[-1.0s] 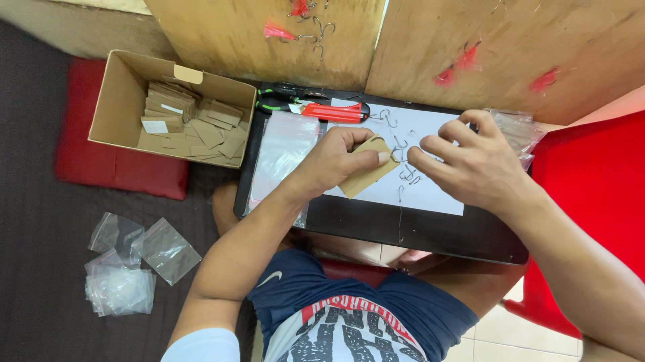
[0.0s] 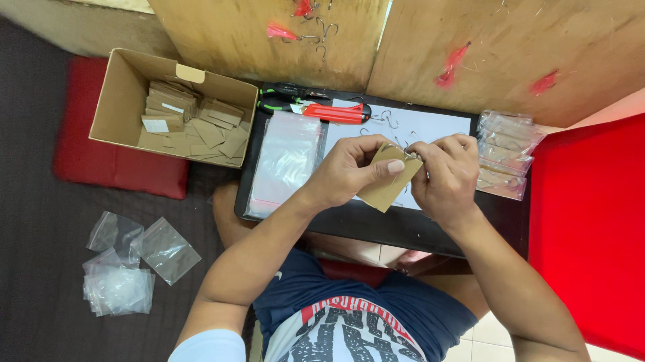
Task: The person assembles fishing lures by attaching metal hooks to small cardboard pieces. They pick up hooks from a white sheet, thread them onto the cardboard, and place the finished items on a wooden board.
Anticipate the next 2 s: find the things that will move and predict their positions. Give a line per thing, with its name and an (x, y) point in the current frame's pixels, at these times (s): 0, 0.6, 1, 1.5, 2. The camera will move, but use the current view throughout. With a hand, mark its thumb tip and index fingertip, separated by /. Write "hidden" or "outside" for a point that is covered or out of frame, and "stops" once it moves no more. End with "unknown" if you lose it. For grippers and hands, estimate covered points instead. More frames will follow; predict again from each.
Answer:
small brown cardboard piece: (388, 180) (389, 170) (388, 166) (387, 137) (384, 120)
metal fishing hook with line: (410, 155) (402, 148) (395, 142) (380, 116) (381, 99)
left hand: (400, 166)/(401, 165) (402, 154)/(391, 156) (397, 146)/(396, 139) (391, 121)/(390, 120) (391, 106)/(396, 100)
right hand: (428, 154)/(408, 151) (410, 153)/(394, 164) (403, 154)/(390, 169) (389, 146)/(384, 152) (392, 144)/(394, 123)

